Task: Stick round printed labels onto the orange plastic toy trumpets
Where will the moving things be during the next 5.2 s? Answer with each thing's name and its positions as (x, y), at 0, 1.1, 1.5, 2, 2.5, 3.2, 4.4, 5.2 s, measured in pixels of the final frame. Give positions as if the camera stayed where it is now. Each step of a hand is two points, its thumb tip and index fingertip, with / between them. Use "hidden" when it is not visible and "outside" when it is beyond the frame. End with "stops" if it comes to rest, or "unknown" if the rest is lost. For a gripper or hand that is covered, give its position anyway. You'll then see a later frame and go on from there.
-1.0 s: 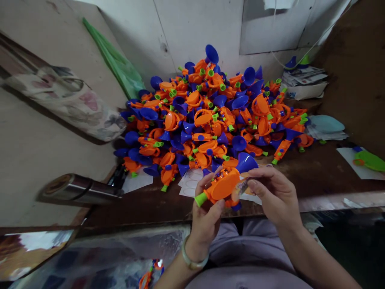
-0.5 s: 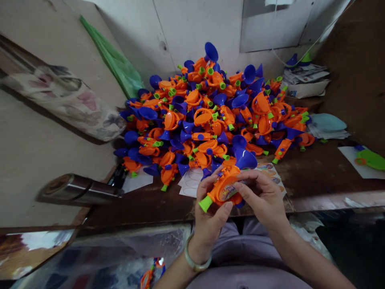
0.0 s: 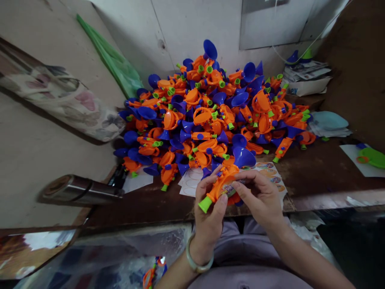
orange toy trumpet with blue bell: (224, 183) (212, 177) (128, 214) (133, 213) (137, 211) stops
sheet of oval printed labels: (271, 177) (271, 177) (271, 177) (271, 177) (251, 183) (272, 212) (289, 204) (274, 194)
oval printed label: (229, 189) (209, 173) (126, 212) (131, 212) stops
oval printed label: hidden hidden hidden hidden hidden (272, 227) hidden (292, 230)
left hand: (222, 195)/(216, 181) (200, 176)/(200, 170) (124, 215)/(119, 215) (139, 214)/(139, 222) (192, 219)/(190, 230) (238, 190)/(241, 194) (249, 203)/(242, 204) (241, 192)/(226, 187)
right hand: (233, 183)/(234, 180) (246, 168)/(258, 149) (230, 189)/(228, 191) (259, 193)/(254, 187) (265, 194)/(259, 196) (277, 208)/(270, 214) (246, 199)/(241, 197) (294, 211)/(286, 207)

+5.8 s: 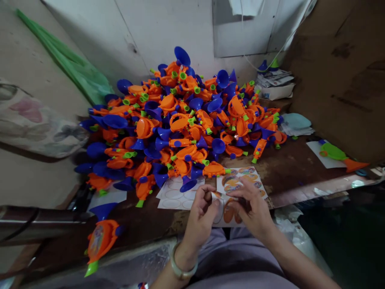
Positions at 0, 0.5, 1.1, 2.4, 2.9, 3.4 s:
orange toy trumpet with blue bell: (260, 149) (260, 149) (260, 149) (244, 165) (209, 178) (219, 185)
sheet of oval printed labels: (227, 206) (241, 195) (251, 186) (248, 187) (234, 181) (234, 181)
oval printed label: hidden hidden hidden (278, 124) (270, 146) (252, 147)
oval printed label: hidden (250, 187) (257, 206) hidden (226, 181) (227, 186)
left hand: (224, 197)/(216, 192) (235, 184)/(224, 182) (240, 175)/(233, 168) (237, 190)/(219, 167) (214, 183)/(203, 166) (227, 204)/(211, 173)
right hand: (233, 199)/(229, 187) (249, 192)/(243, 189) (256, 209)/(256, 220) (247, 154)/(274, 129) (222, 192)/(252, 156) (224, 187)/(258, 154)

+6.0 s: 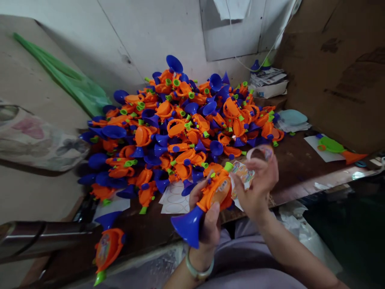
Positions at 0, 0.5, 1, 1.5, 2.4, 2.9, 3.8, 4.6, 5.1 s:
orange toy trumpet with blue bell: hidden (235, 169) (215, 190) (214, 188) (213, 188) (212, 188) (211, 191) (143, 223) (139, 230)
sheet of oval printed labels: (242, 175) (242, 175) (242, 175) (242, 175) (242, 175) (242, 175) (242, 175) (241, 183) (245, 178)
oval printed label: (260, 153) (267, 146) (224, 192) (220, 193) (220, 194) (218, 194) (214, 196) (162, 218) (136, 229)
right hand: (234, 173)/(264, 156) (235, 175)/(261, 159) (225, 186)/(233, 182) (220, 191)/(229, 184) (219, 192)/(228, 185) (218, 194)/(228, 185) (221, 183)/(225, 180) (249, 181)/(254, 168) (264, 170)/(269, 166)

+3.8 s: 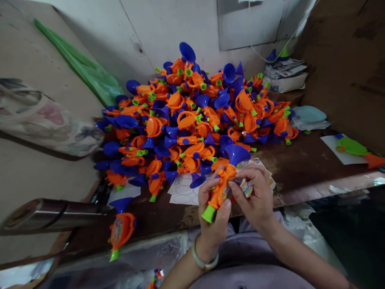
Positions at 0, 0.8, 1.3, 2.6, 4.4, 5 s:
orange toy trumpet with blue bell: (222, 185) (153, 210) (149, 216) stops
orange toy trumpet with blue bell: (191, 165) (191, 165) (191, 165) (191, 165) (191, 165) (173, 167)
sheet of oval printed labels: (261, 174) (249, 180) (254, 175) (229, 187) (260, 181) (260, 181)
oval printed label: (226, 191) (173, 207) (147, 215) stops
oval printed label: hidden hidden hidden hidden (250, 217) (235, 198)
left hand: (224, 198)/(216, 182) (167, 218)/(163, 205) (214, 212)/(214, 199) (226, 192)/(232, 183) (244, 174)/(234, 162) (146, 189)/(157, 186)
right hand: (232, 179)/(238, 176) (257, 179)/(263, 165) (276, 169)/(281, 165) (239, 187)/(239, 185) (252, 217)/(249, 226) (248, 181)/(252, 159)

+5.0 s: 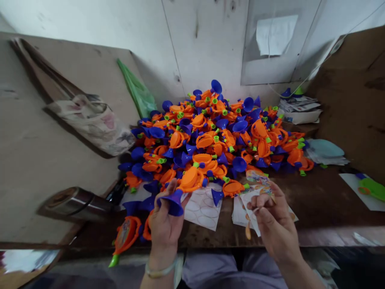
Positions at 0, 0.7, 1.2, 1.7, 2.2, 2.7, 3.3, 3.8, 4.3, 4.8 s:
orange toy trumpet with blue bell: (191, 180) (225, 203) (225, 203) (226, 203) (225, 204) (225, 205) (232, 201) (229, 204) stops
oval printed label: (248, 221) (234, 212) (233, 212) (233, 211) (230, 212) (229, 214) hidden hidden hidden hidden
oval printed label: (257, 178) (250, 173) (247, 175) (246, 175) (253, 179) (252, 181) (251, 195) (239, 207) (235, 210) (235, 209)
left hand: (167, 196)/(174, 195) (229, 219)/(219, 205) (234, 221)/(223, 210) (231, 214)/(225, 210) (228, 218)/(222, 212) (227, 219)/(221, 214) (239, 224)/(222, 192) (233, 225)/(222, 193) (232, 220)/(223, 194) (228, 214)/(222, 195)
right hand: (262, 205)/(267, 184) (235, 204)/(258, 177) (237, 204)/(255, 180) (236, 204)/(256, 180) (238, 200)/(263, 184) (238, 197)/(263, 180) (237, 215)/(260, 194) (240, 203)/(251, 197) (236, 210)/(248, 203) (235, 210)/(246, 205)

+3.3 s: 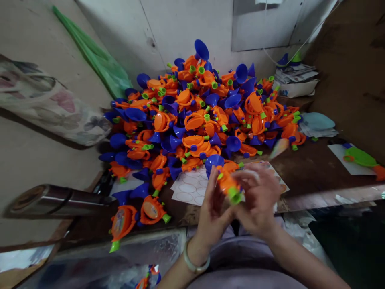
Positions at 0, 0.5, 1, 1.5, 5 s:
sheet of oval printed labels: (272, 180) (272, 180) (272, 180) (272, 180) (257, 193)
oval printed label: (248, 174) (235, 187) (231, 190) (231, 189) hidden
left hand: (235, 203)/(217, 173) (230, 205)/(216, 174) (228, 200)/(217, 176) (223, 195)/(217, 177) unknown
right hand: (233, 195)/(258, 172) (236, 183)/(247, 176) (232, 190)/(244, 182) (231, 190)/(243, 185) (232, 211)/(229, 201)

